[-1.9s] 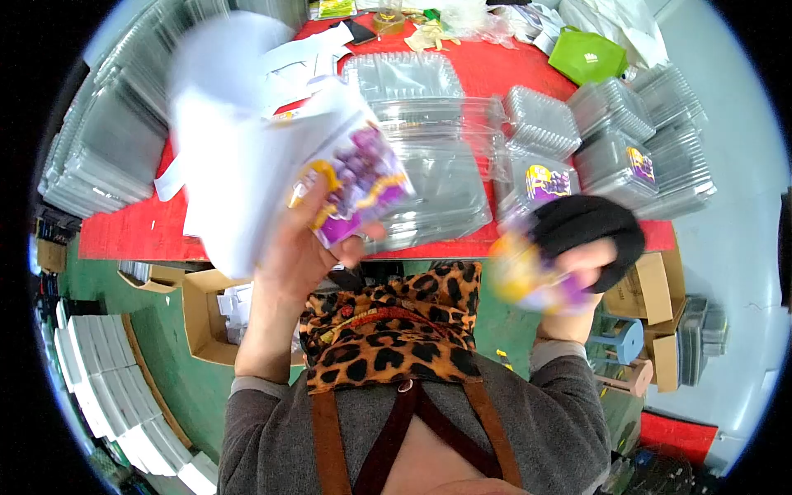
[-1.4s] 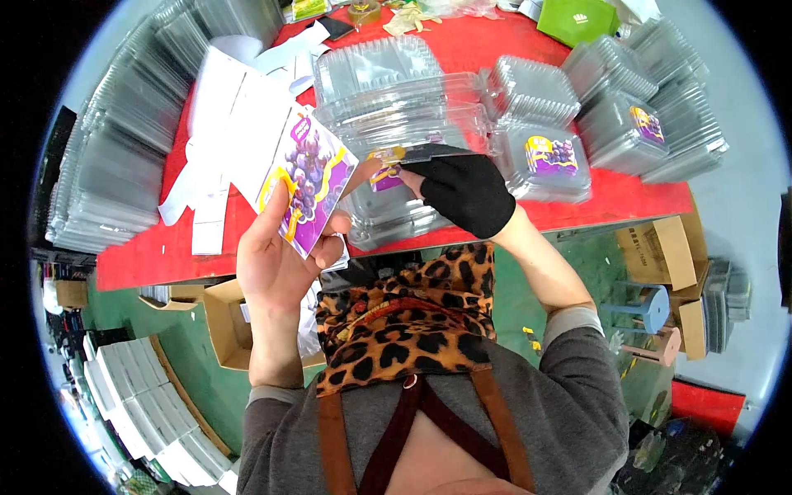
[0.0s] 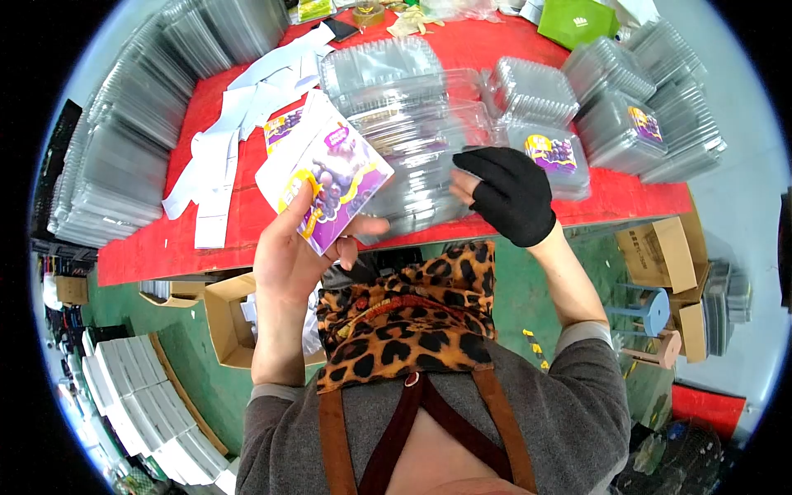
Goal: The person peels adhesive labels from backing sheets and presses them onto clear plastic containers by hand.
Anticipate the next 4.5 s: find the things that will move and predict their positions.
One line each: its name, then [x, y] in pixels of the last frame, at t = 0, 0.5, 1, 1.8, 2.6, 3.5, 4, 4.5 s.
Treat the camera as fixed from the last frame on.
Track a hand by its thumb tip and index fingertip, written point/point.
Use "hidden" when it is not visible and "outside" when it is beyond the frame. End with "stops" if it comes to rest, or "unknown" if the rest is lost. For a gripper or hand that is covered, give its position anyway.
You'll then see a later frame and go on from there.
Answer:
white label backing strip: [309, 161] [324, 170] [331, 128] [322, 134] [321, 138] [319, 150] [322, 156] [312, 156]
purple grape label: [334, 186] [366, 208] [383, 162] [375, 152] [367, 151] [363, 171] [351, 200] [346, 205]
bunch of clear plastic clamshell containers: [408, 118] [399, 121] [424, 114] [417, 101] [414, 98] [416, 107] [404, 116] [399, 112]
left hand: [298, 180]/[348, 168] [349, 205]/[356, 192] [358, 220]/[370, 212] [365, 218]/[372, 212] [363, 222]/[366, 215] [378, 235]/[376, 218] [375, 228]/[362, 190] [353, 227]/[370, 207]
right hand: [466, 196]/[456, 173] [437, 214]/[423, 198] [434, 186]/[401, 172] [387, 220]/[369, 205] [379, 206]/[373, 193] [383, 200]/[382, 183] [371, 207]/[371, 202] [377, 178]/[379, 179]

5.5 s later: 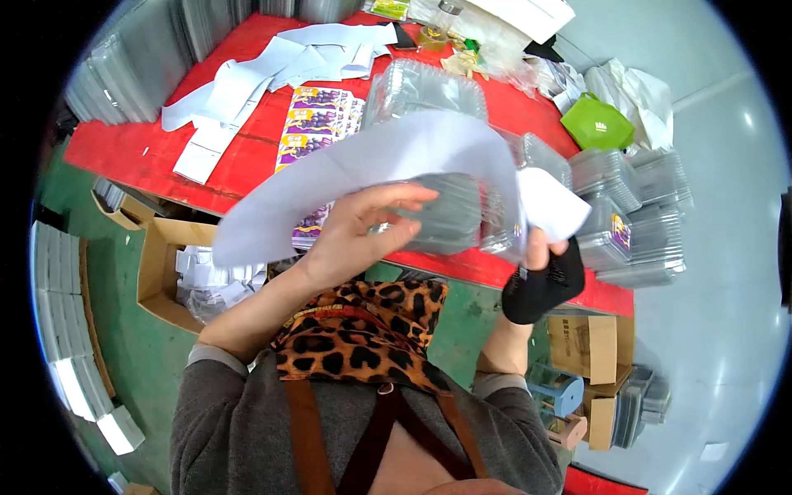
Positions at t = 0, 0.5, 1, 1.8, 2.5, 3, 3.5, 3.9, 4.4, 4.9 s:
white label backing strip: [390, 155] [349, 174] [349, 178] [361, 130] [362, 130] [362, 131] [349, 149] [345, 162] [280, 201] [228, 43]
purple grape label: [551, 204] [418, 181] [500, 268] [464, 199] [448, 199] [457, 200] [449, 200] [442, 186] hidden hidden
bunch of clear plastic clamshell containers: [462, 150] [460, 152] [459, 151] [483, 165] [482, 165] [482, 165] [453, 160] [451, 156] [435, 151] [424, 150]
left hand: [417, 233]/[428, 192] [386, 194]/[412, 196] [342, 173]/[396, 172] [349, 130]/[397, 111] unknown
right hand: [534, 231]/[535, 211] [427, 206]/[430, 193] [498, 292]/[500, 273] [446, 217]/[442, 190] [433, 214]/[434, 197] [445, 214]/[464, 198] [487, 227]/[487, 227] [500, 220]/[488, 220] [537, 189]/[493, 181] [487, 203]/[473, 193]

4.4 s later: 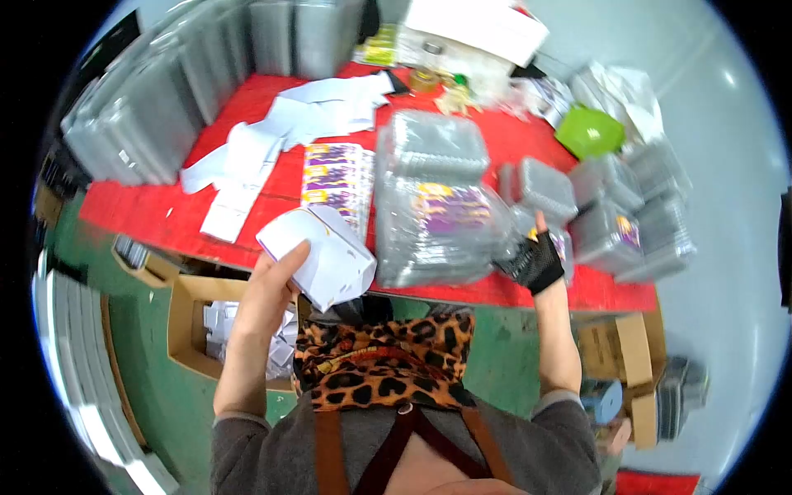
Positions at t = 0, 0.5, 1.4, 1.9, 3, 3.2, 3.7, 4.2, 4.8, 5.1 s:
white label backing strip: [318, 254] [246, 109] [244, 136] stops
bunch of clear plastic clamshell containers: [445, 192] [437, 192] [532, 176] [542, 226] [534, 220] stops
white label backing strip: [332, 186] [332, 186] [332, 186] [346, 204] [413, 231] [455, 197] [411, 198] [402, 221] [437, 235] [406, 249]
purple grape label: hidden [331, 269] [331, 269] [333, 269] [362, 284] [403, 248] [391, 242] [382, 253] [421, 269] [397, 282]
purple grape label: hidden [328, 232] hidden hidden hidden [386, 178] [364, 182] [333, 230] hidden hidden
left hand: [302, 240]/[314, 230] [268, 103]/[257, 102] [350, 212]/[343, 188] [357, 215]/[346, 189] [390, 291]/[350, 221] [356, 281]/[343, 259] [375, 285]/[373, 287] [385, 287]/[388, 281] [389, 294]/[392, 291] [400, 297]/[400, 303]
right hand: [541, 210]/[501, 210] [499, 231]/[485, 225] [575, 248]/[563, 226] [586, 258]/[580, 262] [390, 278]/[396, 270] [436, 237]/[428, 237] [415, 271]/[423, 246] [406, 293]/[407, 266] [439, 255]/[442, 251] [418, 272]/[422, 263]

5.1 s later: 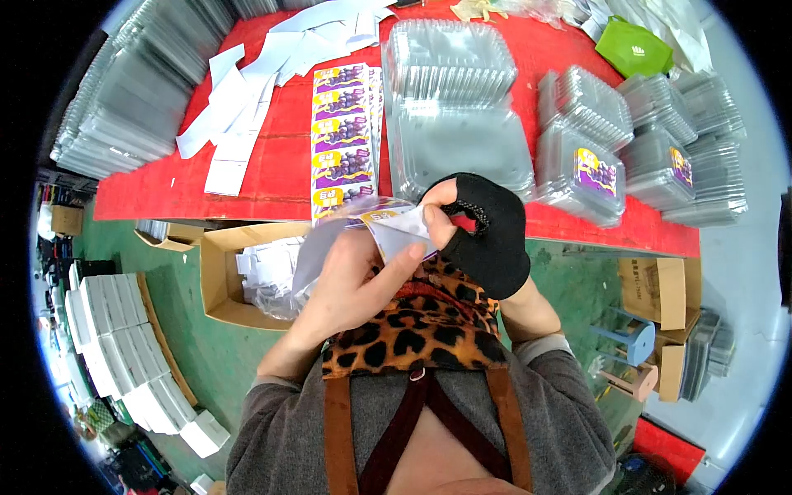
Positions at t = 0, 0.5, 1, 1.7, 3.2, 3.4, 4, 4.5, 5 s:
white label backing strip: [353, 229] [369, 219] [333, 202] [339, 206] [351, 184] [342, 165] [384, 161] [390, 173] [432, 161]
purple grape label: [402, 229] [537, 129] [467, 137] [473, 150] [473, 150] [473, 150] [473, 150] [473, 150] [495, 126]
purple grape label: hidden hidden hidden [340, 195] [336, 173] [323, 150] [371, 147] [374, 157] [411, 138]
clear plastic clamshell container: [458, 146] [458, 146] [458, 146] [458, 146] [458, 146] [458, 146] [458, 146] [477, 157] [503, 132]
left hand: [407, 248]/[410, 254] [356, 228]/[369, 212] [309, 208]/[330, 198] [301, 210]/[324, 192] [343, 219]/[342, 202] [328, 193]/[336, 175] [379, 177]/[393, 176] [380, 193]/[393, 183] [401, 178]/[417, 165]
right hand: [427, 217]/[431, 204] [543, 154]/[547, 140] [481, 167]/[471, 148] [523, 253]/[508, 218] [563, 214]/[562, 170] [540, 183]/[544, 174] [542, 208]/[540, 198] [552, 206]/[546, 195] [580, 194]/[564, 183]

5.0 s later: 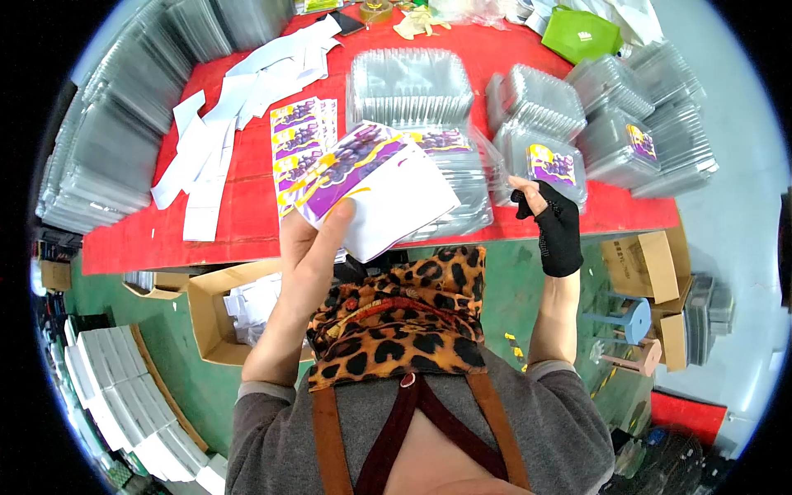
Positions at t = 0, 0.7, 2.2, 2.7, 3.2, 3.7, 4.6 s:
white label backing strip: [371, 188] [326, 189] [330, 108] [327, 119] [328, 125] [319, 138] [347, 199]
purple grape label: [349, 171] [339, 190] [413, 175] [413, 179] [415, 177] [418, 146] hidden
clear plastic clamshell container: [443, 146] hidden [439, 126] [440, 130] stops
clear plastic clamshell container: hidden hidden [407, 191] [407, 191] [414, 185] [419, 157] [428, 152]
left hand: [344, 209]/[358, 194] [369, 218]/[366, 208] [296, 120]/[319, 105] [308, 136]/[312, 114] [307, 140]/[318, 123] [304, 153]/[313, 140] [320, 165]/[333, 150]
right hand: [529, 191]/[512, 183] [388, 207]/[362, 180] [427, 203]/[411, 185] [425, 221]/[429, 173] [450, 231]/[443, 190] [480, 200]/[475, 185] [426, 254]/[394, 246]

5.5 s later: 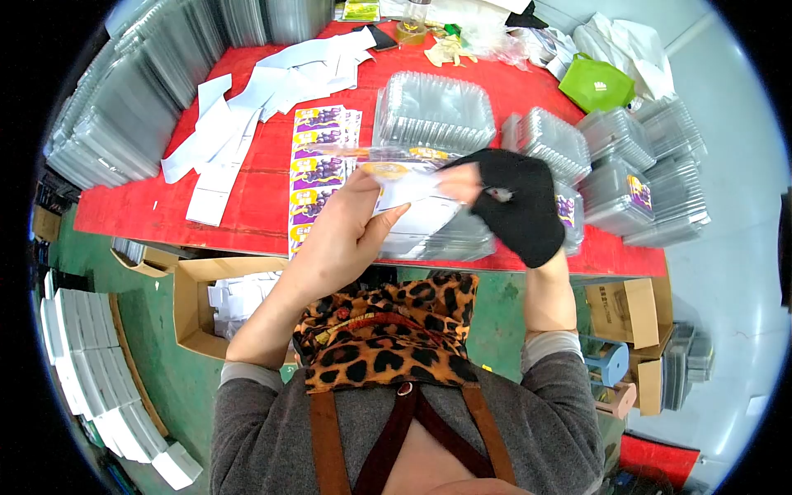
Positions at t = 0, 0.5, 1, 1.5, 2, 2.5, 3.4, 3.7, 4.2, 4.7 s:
white label backing strip: [396, 192] [389, 111] [389, 121] [391, 133] [391, 139] [383, 149] [385, 144] stops
purple grape label: [408, 179] [436, 221] [432, 199] [440, 201] [436, 201] [444, 185] [436, 202] [439, 202] [441, 195] [448, 176]
clear plastic clamshell container: [445, 233] [445, 233] [445, 233] [445, 233] [445, 233] [433, 198] [425, 211] [426, 211] [433, 203] [442, 186]
left hand: [402, 207]/[399, 193] [318, 96]/[370, 80] [321, 106]/[367, 89] [325, 110]/[371, 99] [323, 115]/[367, 105] [317, 120]/[366, 112] [319, 116]/[367, 110] stops
right hand: [453, 196]/[447, 183] [460, 249]/[450, 231] [443, 221]/[437, 204] [449, 228]/[472, 199] [445, 256]/[444, 210] [454, 243]/[457, 222] [453, 253]/[444, 215] [460, 255]/[451, 216] [470, 249]/[466, 216] [479, 227]/[470, 213]

